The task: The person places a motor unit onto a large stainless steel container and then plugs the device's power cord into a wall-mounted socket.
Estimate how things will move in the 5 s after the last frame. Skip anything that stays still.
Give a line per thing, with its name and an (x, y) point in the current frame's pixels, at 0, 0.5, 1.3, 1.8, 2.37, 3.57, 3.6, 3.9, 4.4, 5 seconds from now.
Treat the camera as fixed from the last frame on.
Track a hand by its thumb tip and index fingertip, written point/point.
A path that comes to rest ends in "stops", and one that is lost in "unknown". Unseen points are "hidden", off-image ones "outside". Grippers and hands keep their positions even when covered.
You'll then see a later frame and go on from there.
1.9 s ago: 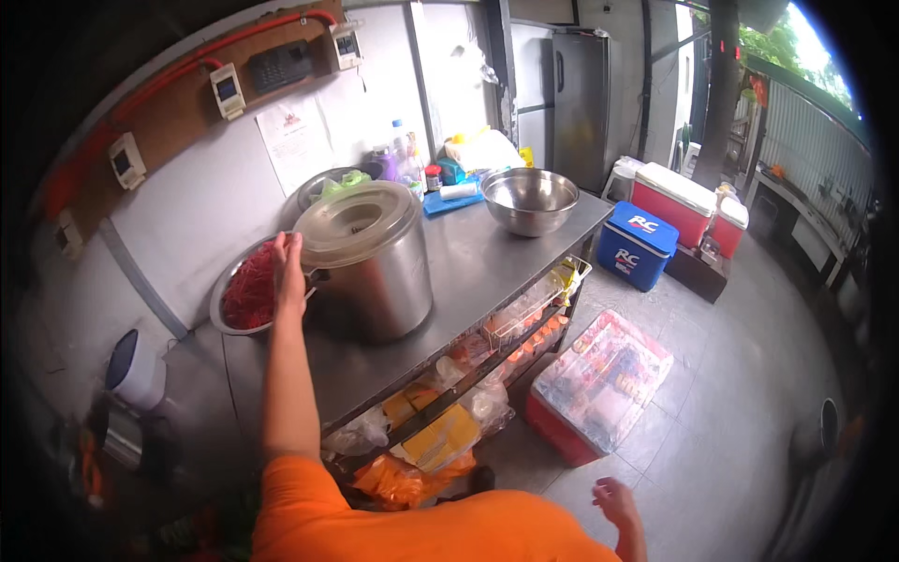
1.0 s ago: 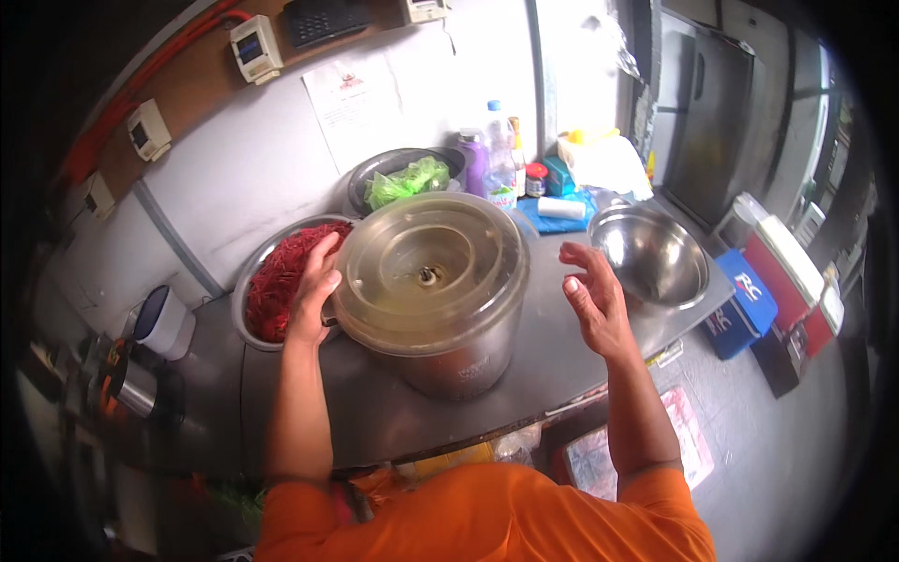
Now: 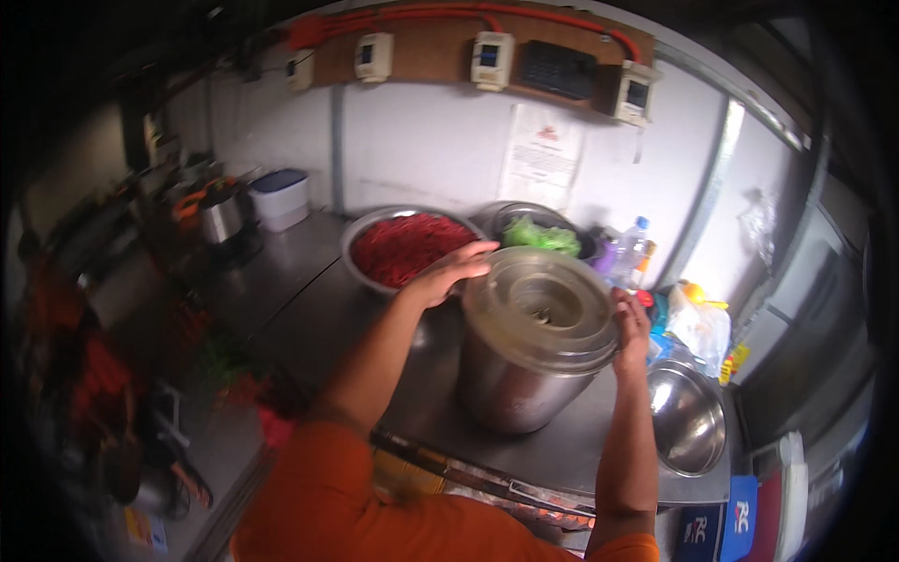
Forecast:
steel motor unit with black handle: (222, 219) (222, 219) (222, 219) (222, 219) (241, 226) (245, 239) stops
black power cord with plug: hidden (241, 261) (241, 261) (241, 261) (241, 261) (241, 261) (241, 261) (241, 261) (306, 253) (316, 253)
left hand: (487, 268)/(498, 247) (485, 262)/(492, 259) (264, 292)/(268, 290) (220, 208)/(221, 209) (238, 187)/(234, 187) (237, 211)/(238, 192) (238, 211)/(238, 193) (231, 208)/(229, 195) (227, 207)/(226, 200) (226, 209)/(226, 204)
right hand: (622, 304)/(615, 292) (632, 299)/(622, 286) (480, 452)/(475, 421) (334, 359)/(357, 352) (313, 321)/(322, 310) (181, 222)/(188, 203) (181, 221)/(189, 203) (187, 233)/(194, 216) (286, 272)/(297, 270) (289, 286)/(299, 278)

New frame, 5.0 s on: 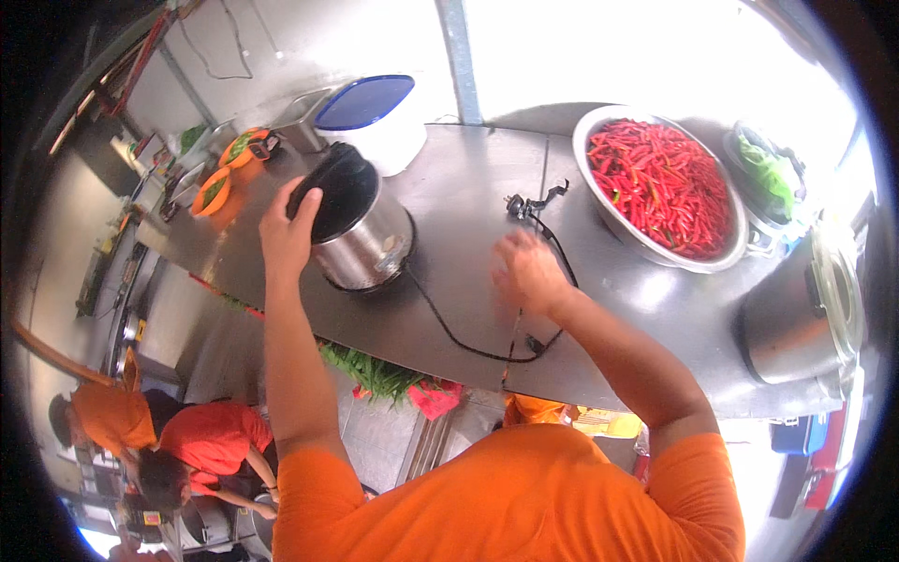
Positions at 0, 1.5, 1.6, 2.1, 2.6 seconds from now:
steel motor unit with black handle: (354, 222) (373, 259) (400, 279) (469, 309) (483, 317)
black power cord with plug: (521, 208) (659, 219) (699, 248) (771, 295) (781, 307)
left hand: (316, 191)/(302, 180) (334, 233)/(321, 215) (355, 254)/(340, 232) (448, 285)/(424, 263) (475, 285)/(442, 239)
right hand: (494, 275)/(502, 255) (682, 258)/(688, 251) (722, 291)/(727, 284) (792, 346)/(796, 337) (812, 361)/(816, 352)

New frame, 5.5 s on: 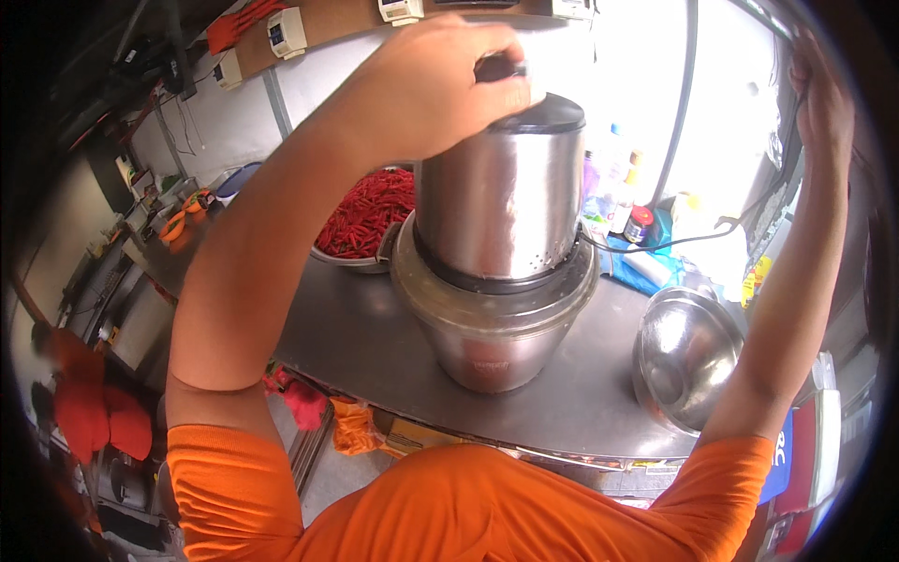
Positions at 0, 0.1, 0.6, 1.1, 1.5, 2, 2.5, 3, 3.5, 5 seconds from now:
steel motor unit with black handle: (499, 190) (490, 189) (505, 188) (513, 195) (517, 197) (493, 163) stops
black power cord with plug: hidden (782, 55) outside outside (671, 31) (603, 47) (589, 36) (632, 56) (678, 98) (612, 30)
left hand: (522, 86)/(508, 56) (522, 98)/(504, 62) (536, 110)/(530, 77) (553, 128)/(542, 74) (549, 126)/(539, 74) (417, 250)/(410, 209) (386, 240)/(402, 221) (381, 243)/(396, 223) (377, 248)/(394, 227) (368, 231)/(377, 214)

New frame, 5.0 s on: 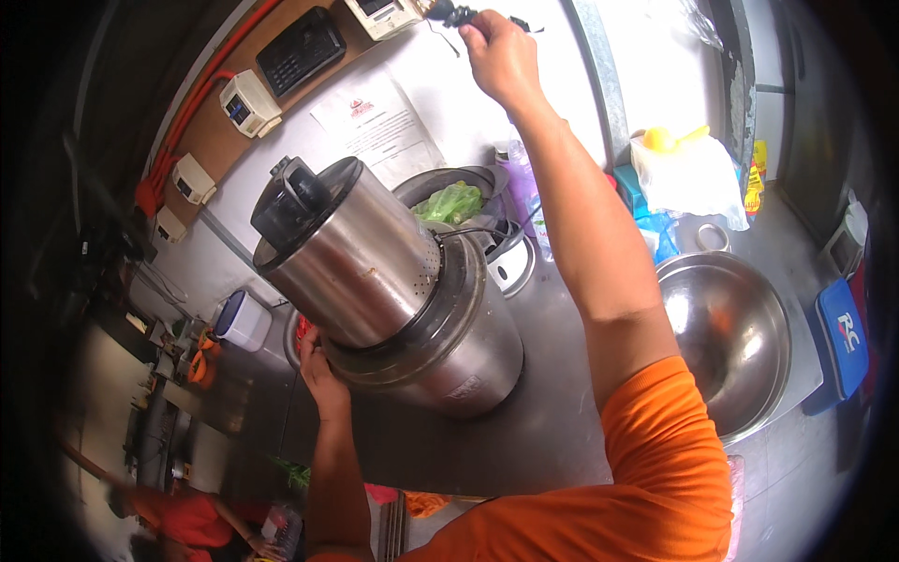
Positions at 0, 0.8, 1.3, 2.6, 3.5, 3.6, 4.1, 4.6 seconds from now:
black power cord with plug: (442, 11) (549, 149) (539, 155) (518, 151) (435, 50) (437, 54) outside outside
left hand: (317, 346)/(322, 324) (313, 332)/(318, 310) (317, 343)/(325, 322) (308, 348)/(319, 339) (348, 437)/(339, 436) (350, 435)/(341, 434) (355, 437)/(345, 435) (358, 440)/(348, 436)
right hand: (464, 25)/(475, 23) outside outside outside/(430, 7) (439, 67)/(440, 74) (449, 68)/(450, 75) outside/(449, 10) outside

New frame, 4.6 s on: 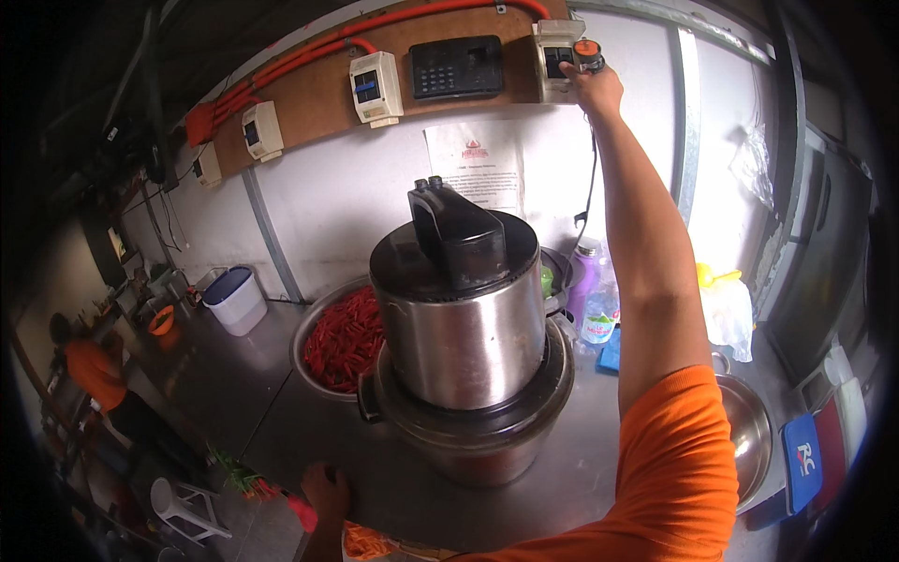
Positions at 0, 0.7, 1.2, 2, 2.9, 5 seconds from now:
black power cord with plug: (587, 55) (581, 73) (537, 149) (562, 133) (524, 142) (559, 122)
left hand: (341, 475)/(330, 469) (338, 476)/(329, 470) (338, 475)/(331, 468) (339, 473)/(331, 468) (509, 184)/(488, 115) (234, 429)/(225, 421)
right hand: (560, 64)/(580, 73) (568, 81)/(588, 89) (549, 168)/(563, 157) (574, 149)/(573, 136) (580, 160)/(574, 134) (555, 115)/(552, 126)

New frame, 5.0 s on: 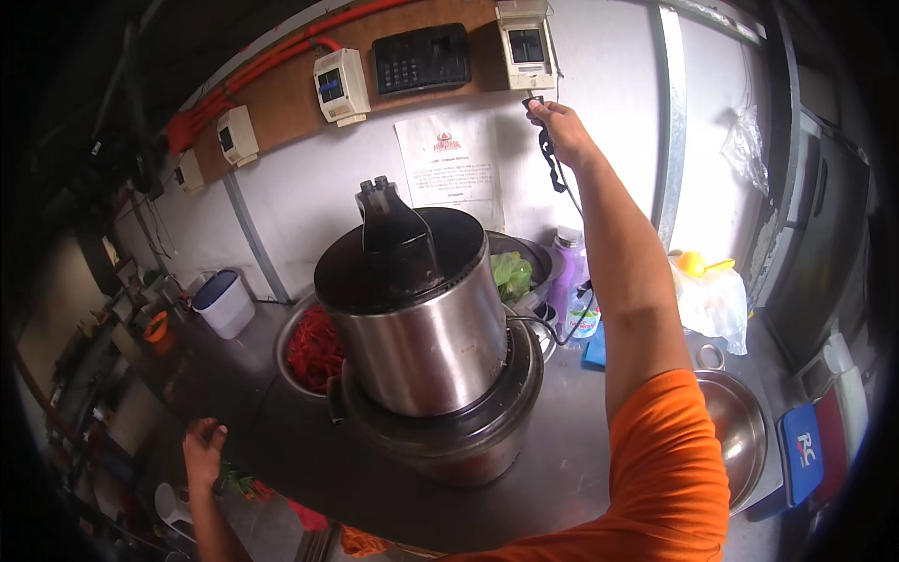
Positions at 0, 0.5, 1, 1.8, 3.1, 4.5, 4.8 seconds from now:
steel motor unit with black handle: (412, 306) (412, 306) (412, 306) (412, 306) (412, 306) (459, 296) (441, 296)
left hand: (220, 432)/(212, 425) (244, 469)/(232, 461) (254, 489)/(245, 484) (283, 514)/(276, 514) (276, 532)/(274, 530) (353, 433)/(337, 391) (369, 417)/(345, 362)
right hand: (528, 101)/(526, 112) (528, 101)/(529, 106) (527, 96)/(524, 106) (537, 97)/(540, 101) (565, 61)/(581, 35) (410, 201)/(468, 174) (391, 209)/(451, 193)

